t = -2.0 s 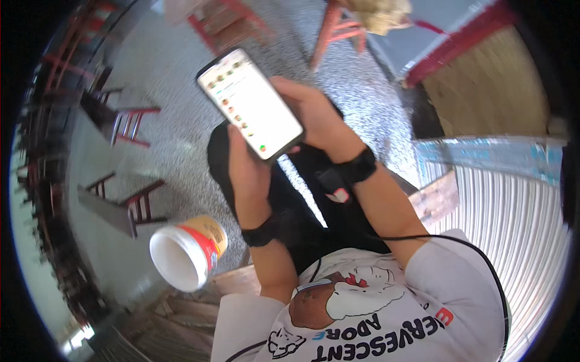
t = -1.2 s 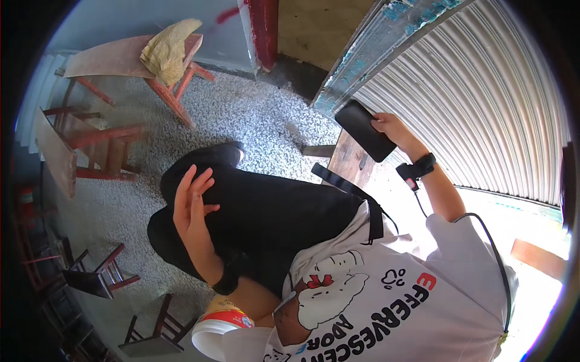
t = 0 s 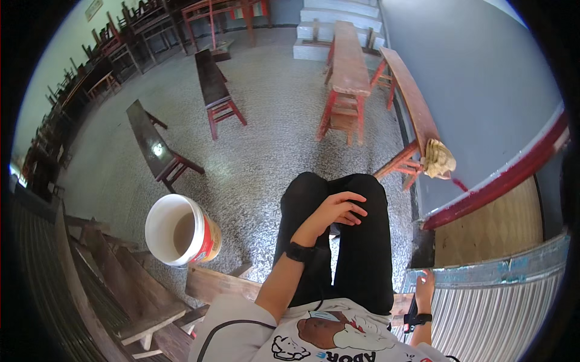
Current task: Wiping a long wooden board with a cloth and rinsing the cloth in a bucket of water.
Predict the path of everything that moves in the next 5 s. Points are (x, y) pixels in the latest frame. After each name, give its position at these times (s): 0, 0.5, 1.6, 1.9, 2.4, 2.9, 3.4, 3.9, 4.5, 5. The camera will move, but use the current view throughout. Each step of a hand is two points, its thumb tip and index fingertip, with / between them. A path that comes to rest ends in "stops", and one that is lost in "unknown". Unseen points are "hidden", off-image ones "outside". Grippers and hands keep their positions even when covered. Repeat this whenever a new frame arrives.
yellow-brown cloth: (438, 159) (438, 159) (438, 159) (438, 159) (438, 159) (436, 159) (438, 173) (445, 223) stops
long reddish-brown wooden bench: (411, 95) (411, 95) (411, 95) (411, 95) (411, 95) (411, 100) (411, 104) (421, 133) (420, 142) (419, 140)
left hand: (354, 204)/(364, 199) (360, 198)/(367, 194) (356, 202)/(362, 199) (366, 208)/(373, 204) (365, 208)/(370, 205) (352, 202)/(356, 199) (352, 200)/(357, 197) (362, 212)/(368, 208) (372, 220)/(377, 218) (362, 219)/(367, 217)
right hand: (420, 278)/(424, 271) (411, 280)/(412, 275) (415, 243)/(415, 235) (423, 209)/(425, 202) (437, 171)/(444, 178) (430, 162)/(425, 163) (431, 180)/(427, 179) (434, 231)/(430, 228) (432, 238)/(430, 234) (432, 238)/(430, 232)

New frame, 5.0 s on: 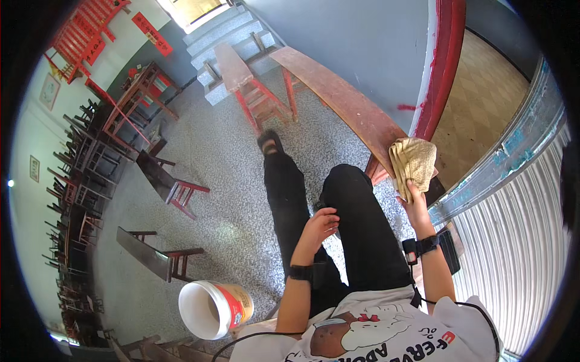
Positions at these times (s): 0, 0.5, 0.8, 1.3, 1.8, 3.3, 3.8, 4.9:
yellow-brown cloth: (412, 165) (415, 165) (429, 187) (451, 200) (451, 211) (444, 166) (425, 131) (411, 119)
long reddish-brown wooden bench: (344, 101) (343, 98) (356, 111) (360, 110) (359, 113) (292, 171) (306, 165) (297, 162)
left hand: (330, 213)/(335, 208) (336, 226)/(344, 220) (336, 230)/(347, 223) (349, 132)/(346, 132) (364, 131)/(362, 135) (326, 180)/(330, 181) (324, 173)/(330, 175) (264, 193)/(267, 186)
right hand: (411, 181)/(409, 175) (414, 181)/(409, 176) (427, 209)/(424, 203) (452, 230)/(449, 225) (449, 239)/(446, 227) (463, 176)/(463, 181) (445, 134)/(448, 138) (357, 134)/(348, 129)

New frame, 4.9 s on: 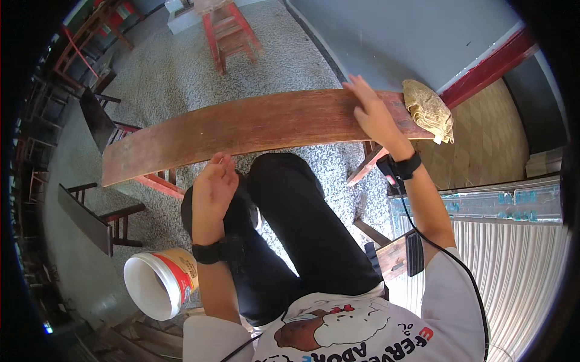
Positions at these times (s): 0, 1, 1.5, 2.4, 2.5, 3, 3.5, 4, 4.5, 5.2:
yellow-brown cloth: (428, 110) (428, 110) (428, 110) (429, 103) (431, 102) (463, 126) (421, 112) stops
left hand: (220, 161)/(223, 150) (241, 159)/(242, 150) (237, 163)/(239, 155) (219, 169)/(223, 160) (221, 169)/(224, 160) (233, 164)/(236, 156) (229, 165)/(232, 157) (228, 166)/(231, 158) unknown
right hand: (359, 104)/(350, 95) (352, 102)/(338, 91) (360, 103)/(351, 81) (432, 100)/(434, 90) (445, 96)/(443, 93) (495, 106)/(487, 105) (410, 126)/(414, 104) (408, 131)/(416, 105) unknown

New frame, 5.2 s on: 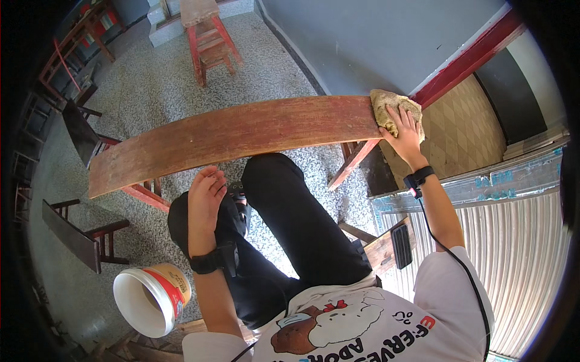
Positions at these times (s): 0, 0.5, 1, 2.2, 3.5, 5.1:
yellow-brown cloth: (396, 112) (399, 114) (294, 121) (341, 115) (257, 126) (98, 180)
left hand: (211, 176)/(214, 168) (209, 176)/(213, 168) (240, 167)/(243, 159) (233, 168)/(237, 160) (295, 123)/(266, 97) (98, 168)/(88, 157)
right hand: (384, 129)/(389, 107) (380, 119)/(394, 106) (271, 153)/(264, 124) (321, 134)/(325, 108) (309, 113)/(313, 92) (318, 112)/(316, 94)

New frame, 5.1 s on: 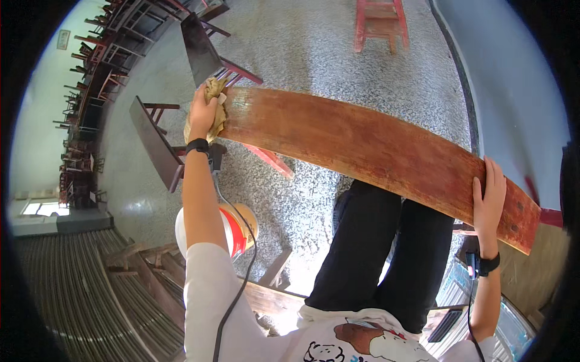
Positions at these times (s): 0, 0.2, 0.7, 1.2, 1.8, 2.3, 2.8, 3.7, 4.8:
yellow-brown cloth: (209, 110) (213, 111) (337, 131) (296, 116) (210, 105) (213, 113) (329, 132) (404, 152) (531, 238)
left hand: (213, 97)/(204, 81) (220, 98)/(212, 87) (378, 147)/(390, 120) (336, 121)/(341, 96) (213, 96)/(209, 82) (216, 103)/(212, 86) (361, 146)/(375, 121) (313, 148)/(325, 126) (313, 156)/(327, 135)
right hand: (480, 178)/(488, 157) (480, 178)/(488, 158) (480, 173)/(489, 156) (480, 172)/(488, 154) (482, 175)/(489, 157) (479, 179)/(489, 161) (476, 174)/(487, 157) (343, 163)/(376, 119) (518, 230)/(531, 216)

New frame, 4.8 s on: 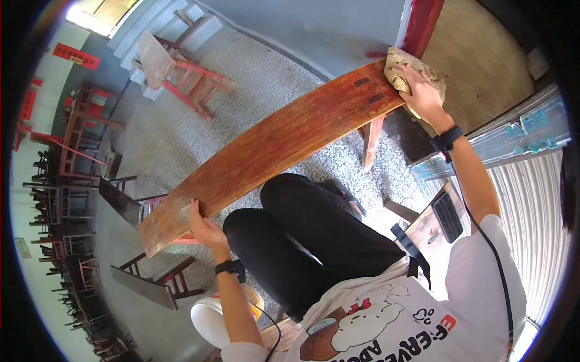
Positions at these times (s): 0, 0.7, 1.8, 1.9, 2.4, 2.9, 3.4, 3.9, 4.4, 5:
yellow-brown cloth: (415, 80) (276, 153) (419, 93) (425, 102) (414, 153) (322, 223) (316, 229) (313, 232) (308, 228) (277, 297)
left hand: (202, 219)/(195, 202) (204, 217)/(197, 202) (205, 219)/(198, 203) (206, 220)/(199, 204) (206, 219)/(199, 204) (259, 225)/(261, 194) (273, 230)/(276, 203) (252, 237)/(253, 214) (260, 246)/(258, 221) (278, 320)/(239, 310)
right hand: (398, 92)/(392, 71) (255, 191)/(246, 172) (429, 86)/(423, 83) (431, 94)/(426, 90) (452, 128)/(433, 119) (365, 165)/(337, 149) (356, 176)/(332, 176) (351, 209)/(331, 195) (347, 203)/(332, 185) (273, 258)/(263, 262)

